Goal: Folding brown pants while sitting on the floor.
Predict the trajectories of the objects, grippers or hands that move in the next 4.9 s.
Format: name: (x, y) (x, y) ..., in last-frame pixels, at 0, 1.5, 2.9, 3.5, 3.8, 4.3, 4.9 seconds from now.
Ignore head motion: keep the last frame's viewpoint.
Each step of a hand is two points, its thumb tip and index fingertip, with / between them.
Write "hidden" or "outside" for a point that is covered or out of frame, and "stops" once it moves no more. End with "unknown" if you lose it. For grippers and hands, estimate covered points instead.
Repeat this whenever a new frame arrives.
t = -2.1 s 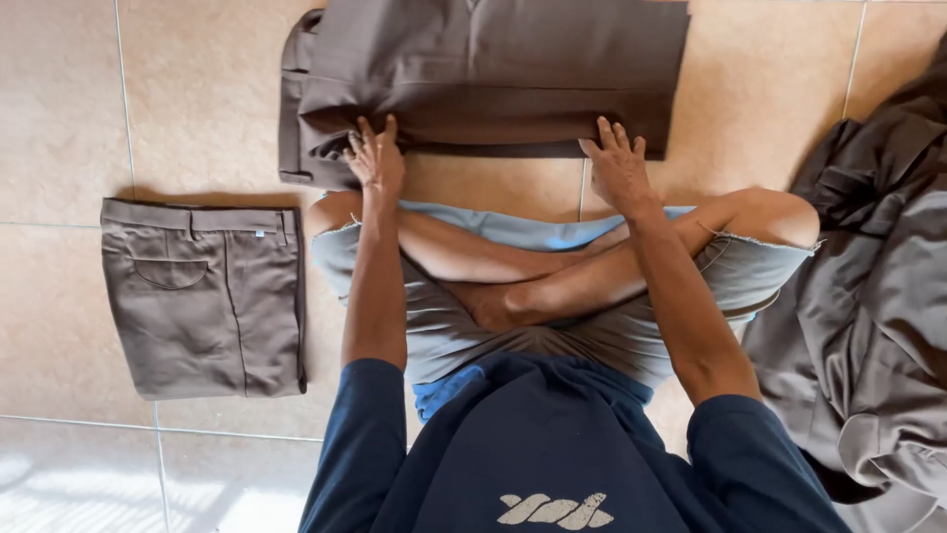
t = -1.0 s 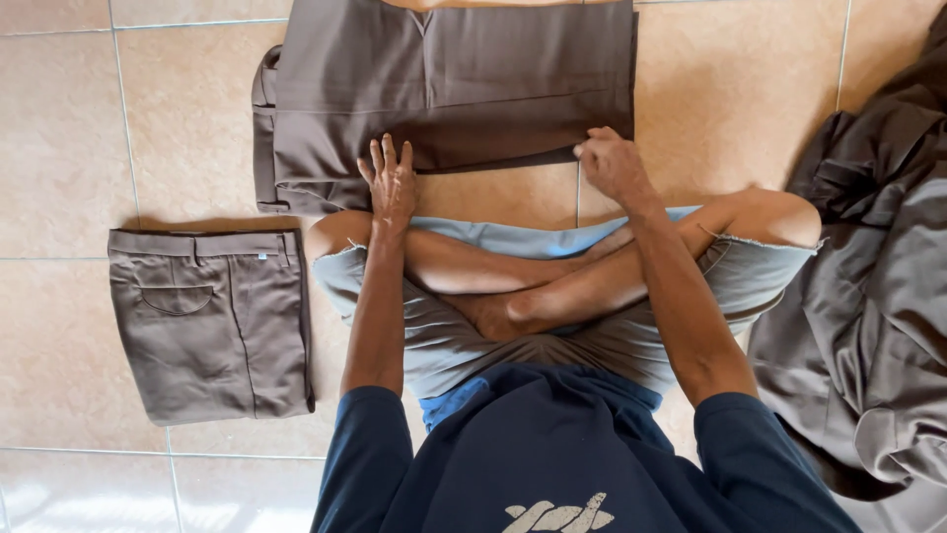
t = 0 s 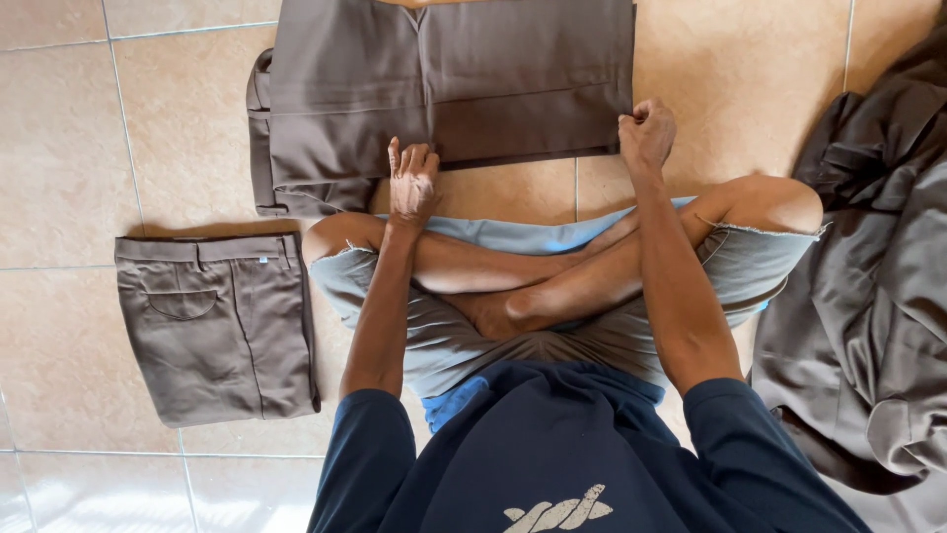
brown pants: (444, 92) (440, 106) (436, 114) (424, 116) (418, 110) (440, 105) (429, 105)
left hand: (432, 168)/(434, 166) (435, 172)/(435, 170) (442, 180)/(440, 144) (433, 148)/(420, 112) (448, 101)/(437, 76) (451, 81)/(432, 44) (439, 158)/(432, 131)
right hand: (623, 120)/(635, 118) (622, 124)/(634, 124) (558, 111)/(581, 67) (547, 143)/(564, 99) (547, 145)/(563, 101) (553, 146)/(571, 100) (606, 119)/(633, 84)

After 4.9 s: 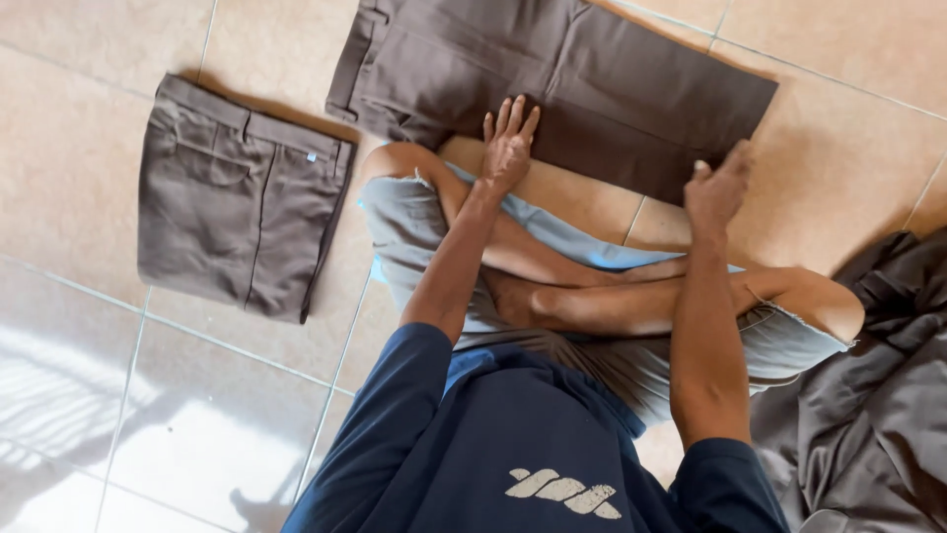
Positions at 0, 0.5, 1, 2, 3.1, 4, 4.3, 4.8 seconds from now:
brown pants: (545, 81) (537, 91) (558, 97) (590, 120) (581, 103) (575, 105) (580, 107) (591, 106)
left hand: (529, 137)/(535, 108) (519, 143)/(531, 112) (535, 148)/(541, 121) (719, 253)/(736, 207) (572, 147)/(560, 107) (589, 138)/(582, 116) (580, 141)/(577, 110) (596, 151)/(590, 130)
right hand: (705, 166)/(748, 143) (718, 156)/(723, 169) (763, 152)/(762, 155) (887, 89)/(901, 99) (760, 169)/(775, 178) (756, 175)/(762, 182) (759, 182)/(765, 190) (830, 142)/(836, 152)

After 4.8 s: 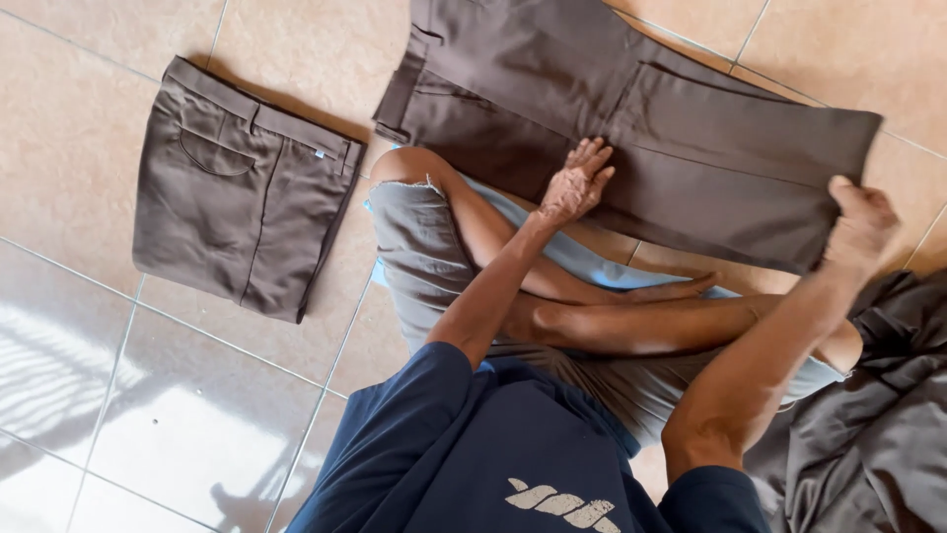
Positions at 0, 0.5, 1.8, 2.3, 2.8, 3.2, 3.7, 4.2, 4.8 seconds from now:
brown pants: (610, 126) (561, 111) (605, 127) (590, 126) (602, 131) (614, 118) (615, 94) (614, 114) (626, 98)
left hand: (612, 171)/(607, 150) (599, 182)/(625, 171) (570, 144)/(555, 109) (534, 125)/(521, 96) (514, 125)/(496, 107) (595, 84)/(607, 60) (621, 175)/(630, 166) (549, 166)/(514, 154) (544, 113)/(531, 108)
right hand: (842, 184)/(847, 194) (658, 63)/(662, 45) (604, 167)/(637, 137) (648, 163)/(684, 146) (643, 173)/(665, 155) (683, 66)/(649, 51) (675, 160)/(650, 155) (616, 170)/(637, 183) (673, 163)/(691, 171)

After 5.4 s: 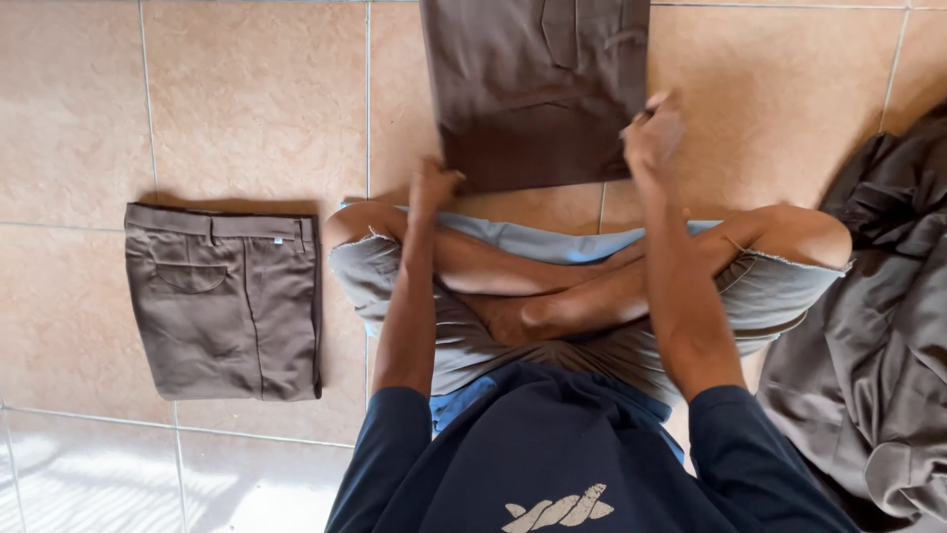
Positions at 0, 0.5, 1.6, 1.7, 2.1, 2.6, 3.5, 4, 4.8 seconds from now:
brown pants: (540, 89) (554, 105) (545, 100) (531, 94) (512, 96) (503, 114) (511, 112) (528, 106) (536, 111)
left hand: (461, 174)/(448, 172) (424, 111)/(406, 98) (462, 164)/(450, 156) (431, 129)/(422, 118) (484, 148)/(454, 123) (510, 188)/(478, 155) (426, 134)/(388, 122) (431, 117)/(407, 115) (452, 117)/(432, 107)
right hand: (645, 119)/(657, 102) (622, 144)/(642, 103) (659, 107)/(678, 96) (627, 138)/(647, 141) (583, 132)/(599, 129) (601, 95)/(610, 66) (551, 169)/(573, 175) (600, 124)/(612, 137) (608, 113)/(620, 102)

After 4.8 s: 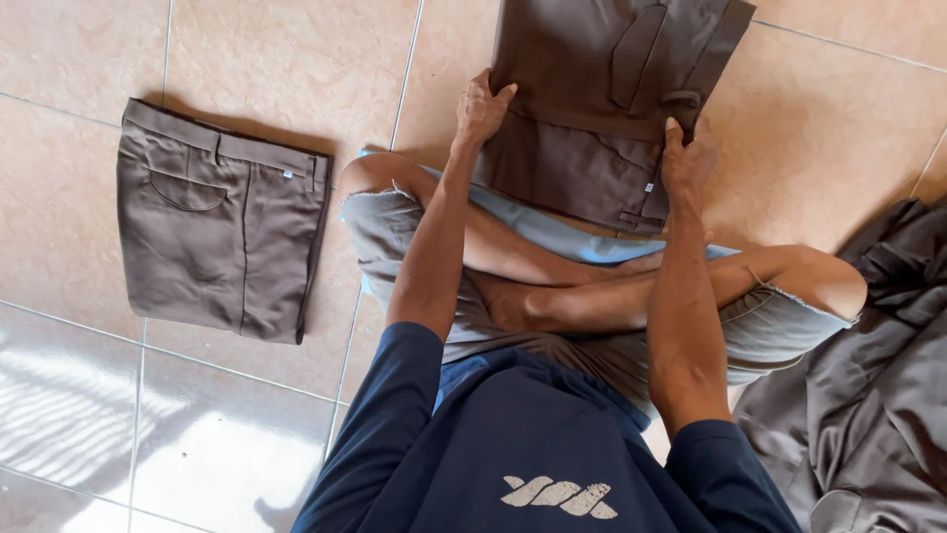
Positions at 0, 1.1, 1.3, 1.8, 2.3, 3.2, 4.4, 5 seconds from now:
brown pants: (599, 104) (302, 171) (152, 261) outside (99, 351) (126, 340) (240, 316) (240, 316)
left hand: (511, 90)/(491, 75) (223, 195)/(212, 178) (109, 285)/(102, 272) outside (134, 397)/(145, 398) (149, 391)/(156, 393) (524, 126)/(485, 85) outside
right hand: (674, 123)/(687, 114) (440, 68)/(429, 58) (298, 110)/(281, 101) outside/(5, 244) (165, 280)/(136, 252) (186, 261)/(156, 241) (693, 191)/(747, 171) outside

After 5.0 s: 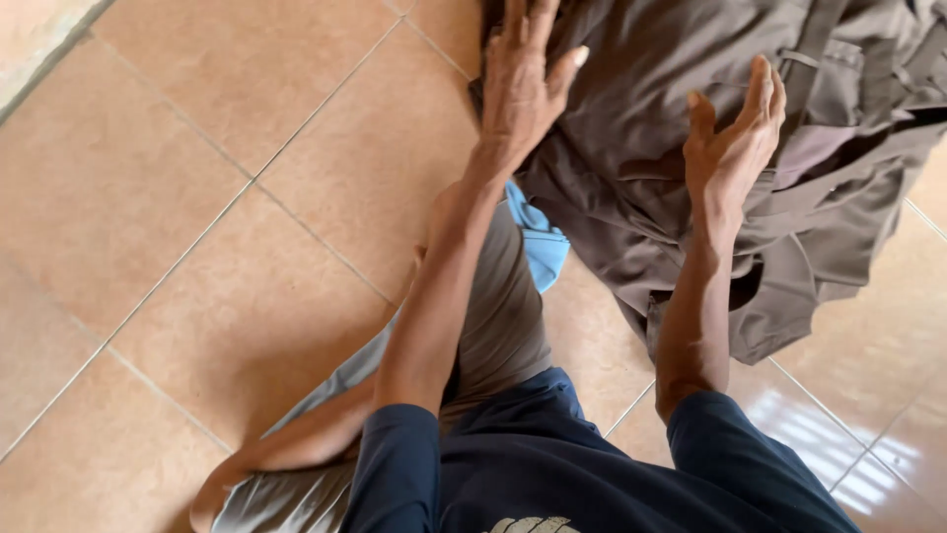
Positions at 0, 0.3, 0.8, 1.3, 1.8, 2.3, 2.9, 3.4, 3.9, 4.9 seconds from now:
brown pants: (681, 81) (681, 81) (650, 57) (398, 151) (385, 158) (346, 173) (329, 257) (320, 297) (352, 285) (326, 280)
left hand: (578, 55)/outside (662, 140)/(654, 101) (545, 71)/(541, 60) (295, 227)/(304, 218) (299, 232)/(271, 241) (446, 240)/(417, 228) (303, 355)/(252, 385) (324, 336)/(293, 324) (345, 328)/(299, 316) (309, 349)/(271, 335)
right hand: (686, 89)/(756, 58) (682, 164)/(705, 140) (563, 143)/(574, 113) (533, 156)/(539, 103) (485, 98)/(488, 94) (344, 198)/(349, 192) (367, 190)/(369, 146) (349, 260)/(364, 258) (405, 253)/(395, 243) (396, 272)/(425, 239)

